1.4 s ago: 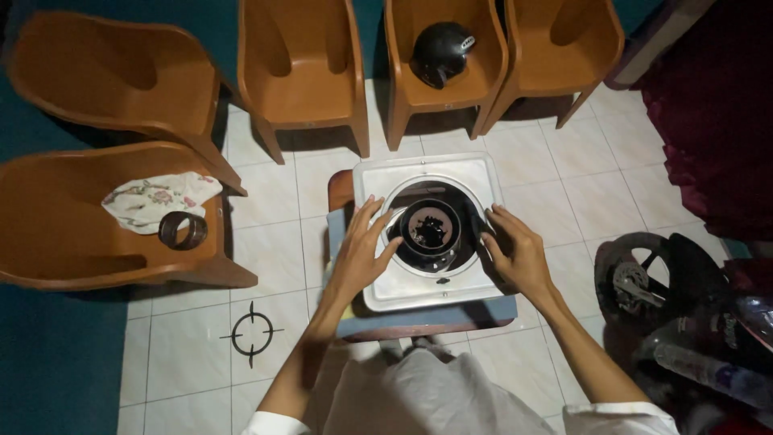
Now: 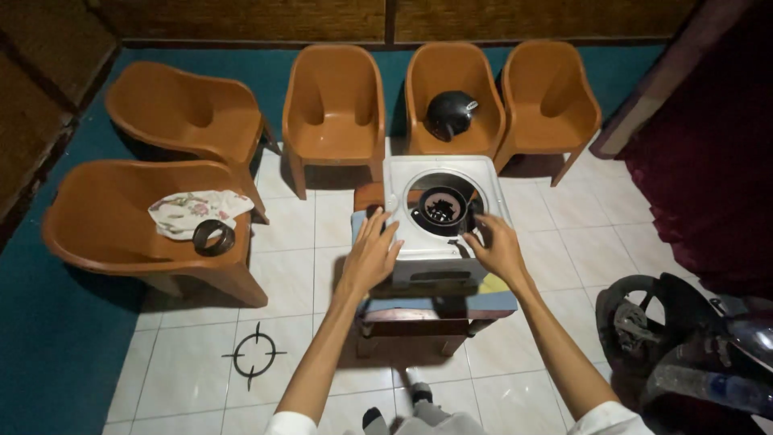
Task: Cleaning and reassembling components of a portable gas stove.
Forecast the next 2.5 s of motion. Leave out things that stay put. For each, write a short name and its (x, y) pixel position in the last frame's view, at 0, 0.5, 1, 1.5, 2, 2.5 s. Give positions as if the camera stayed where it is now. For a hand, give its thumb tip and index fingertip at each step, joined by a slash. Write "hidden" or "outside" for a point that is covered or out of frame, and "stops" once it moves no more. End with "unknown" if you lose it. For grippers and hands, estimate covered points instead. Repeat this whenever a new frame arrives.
round black burner ring: (442, 208) (442, 208) (442, 208) (420, 214) (416, 218) (417, 222)
left hand: (401, 242)/(397, 223) (401, 235)/(402, 216) (412, 199)/(419, 193) (402, 203)/(414, 199) (383, 222)/(424, 207) (386, 227)/(426, 215)
right hand: (466, 235)/(477, 215) (453, 249)/(466, 227) (452, 240)/(468, 227) (433, 238)/(444, 230) (410, 247)/(437, 233) (401, 257)/(437, 233)

